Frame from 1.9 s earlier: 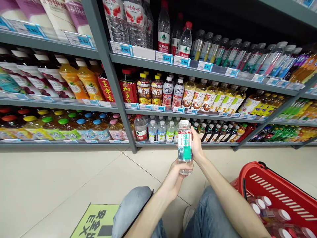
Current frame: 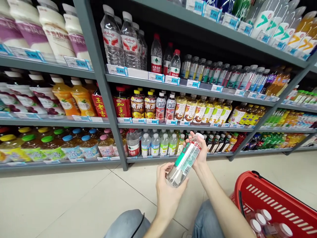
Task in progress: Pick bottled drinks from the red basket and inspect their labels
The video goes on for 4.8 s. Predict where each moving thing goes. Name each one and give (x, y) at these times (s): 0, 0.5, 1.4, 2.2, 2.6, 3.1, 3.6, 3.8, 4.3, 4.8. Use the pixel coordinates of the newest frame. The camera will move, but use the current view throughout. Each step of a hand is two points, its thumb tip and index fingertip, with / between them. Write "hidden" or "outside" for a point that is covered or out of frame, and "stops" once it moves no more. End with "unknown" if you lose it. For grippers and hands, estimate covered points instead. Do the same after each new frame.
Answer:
left hand: (183, 177)/(173, 166) (178, 167)/(175, 162) (183, 169)/(172, 157) (170, 164)/(180, 168) (178, 171)/(190, 183) (189, 172)/(184, 166) (194, 181)/(183, 167) (194, 181)/(185, 167) (197, 192)/(185, 167) (193, 188)/(184, 165)
right hand: (198, 137)/(193, 133) (197, 137)/(192, 135) (196, 134)/(194, 134) (195, 136)/(194, 133) (197, 136)/(194, 132) (194, 137)/(191, 133) (189, 138)/(186, 135) (188, 138)/(185, 136) (191, 139)/(188, 136) (194, 139)/(190, 135)

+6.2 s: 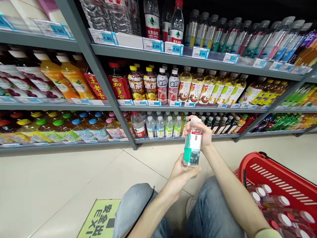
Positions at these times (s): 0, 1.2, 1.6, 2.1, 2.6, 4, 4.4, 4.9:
clear soda water bottle with green and white label: (193, 144) (191, 150) (190, 150) (190, 151) (190, 151) (192, 143) (196, 144) (194, 145)
left hand: (203, 166)/(195, 159) (204, 170)/(201, 166) (203, 171)/(200, 165) (202, 170)/(200, 165) (202, 171)/(200, 165) (198, 162)/(187, 148) (199, 161)/(194, 153) (195, 164)/(194, 158)
right hand: (195, 123)/(190, 118) (188, 128)/(185, 123) (184, 128)/(183, 124) (184, 128)/(183, 124) (185, 128)/(184, 123) (197, 120)/(197, 116) (204, 121)/(199, 116) (196, 122)/(193, 118)

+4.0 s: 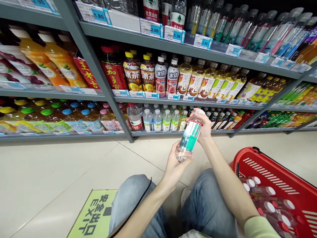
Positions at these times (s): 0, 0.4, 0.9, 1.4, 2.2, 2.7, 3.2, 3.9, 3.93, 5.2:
clear soda water bottle with green and white label: (190, 136) (194, 137) (192, 139) (192, 144) (193, 144) (194, 144) (194, 144) (193, 139) (193, 139) (195, 144)
left hand: (196, 155)/(185, 141) (196, 154)/(191, 147) (193, 157)/(192, 151) (185, 148)/(195, 153) (186, 150)/(199, 156) (186, 149)/(200, 155) (187, 149)/(200, 155) (197, 159)/(188, 144) (197, 160)/(188, 143) (196, 165)/(189, 137)
right hand: (196, 113)/(196, 110) (203, 115)/(198, 110) (195, 115)/(191, 112) (197, 115)/(191, 111) (199, 114)/(193, 112) (200, 115)/(193, 112) (201, 114)/(194, 111) (203, 113)/(199, 111) (202, 113)/(198, 112) (203, 117)/(197, 114)

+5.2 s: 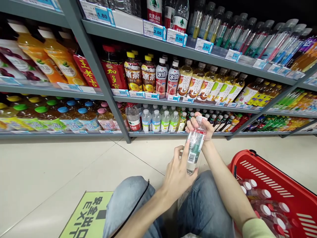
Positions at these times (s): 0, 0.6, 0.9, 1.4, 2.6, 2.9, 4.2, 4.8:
clear soda water bottle with green and white label: (195, 145) (197, 149) (191, 147) (191, 148) (190, 149) (190, 149) (185, 146) (184, 147)
left hand: (194, 167)/(188, 139) (196, 182)/(194, 146) (193, 167)/(196, 149) (195, 162)/(194, 150) (196, 162)/(195, 151) (198, 163)/(195, 152) (177, 158)/(183, 157) (180, 161)/(186, 160)
right hand: (203, 119)/(197, 116) (202, 121)/(198, 114) (193, 119)/(190, 115) (193, 119)/(190, 116) (187, 120)/(185, 117) (188, 120)/(186, 117) (183, 124)/(184, 120) (179, 125)/(181, 122)

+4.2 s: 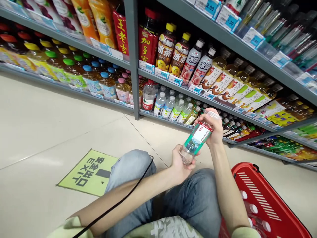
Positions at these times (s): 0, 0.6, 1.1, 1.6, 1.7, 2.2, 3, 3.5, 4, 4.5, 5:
clear soda water bottle with green and white label: (198, 138) (195, 138) (195, 133) (198, 133) (198, 134) (203, 136) (198, 136) (207, 139) (201, 137) stops
left hand: (185, 147)/(192, 148) (187, 150)/(194, 151) (182, 139)/(185, 142) (197, 147)/(191, 138) (198, 150)/(192, 138) (206, 151)/(202, 149) (199, 155)/(194, 148) (213, 159)/(209, 155) (206, 160)/(200, 150) (205, 157)/(199, 148) (207, 154)/(203, 151)
right hand: (206, 116)/(207, 111) (199, 116)/(200, 113) (201, 114)/(205, 111) (204, 113)/(205, 112) (204, 113)/(203, 113) (211, 115)/(203, 110) (204, 116)/(204, 111) (215, 117)/(208, 107) (202, 117)/(203, 112) (207, 117)/(205, 112) (207, 116)/(203, 110)

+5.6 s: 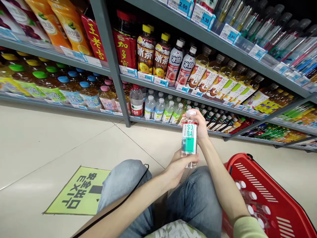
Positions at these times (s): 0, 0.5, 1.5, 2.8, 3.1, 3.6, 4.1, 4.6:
clear soda water bottle with green and white label: (190, 138) (192, 135) (190, 137) (190, 136) (189, 136) (198, 137) (193, 136) (197, 138)
left hand: (201, 157)/(197, 153) (200, 162)/(188, 143) (180, 141)/(190, 148) (193, 148)/(181, 140) (191, 148)/(181, 140) (191, 144)/(196, 145) (198, 150)/(190, 138) (205, 167)/(191, 139)
right hand: (191, 116)/(190, 111) (197, 114)/(198, 110) (196, 113)/(195, 108) (193, 114)/(193, 112) (192, 115)/(192, 113) (206, 113)/(202, 108) (200, 114)/(200, 110) (203, 114)/(202, 109)

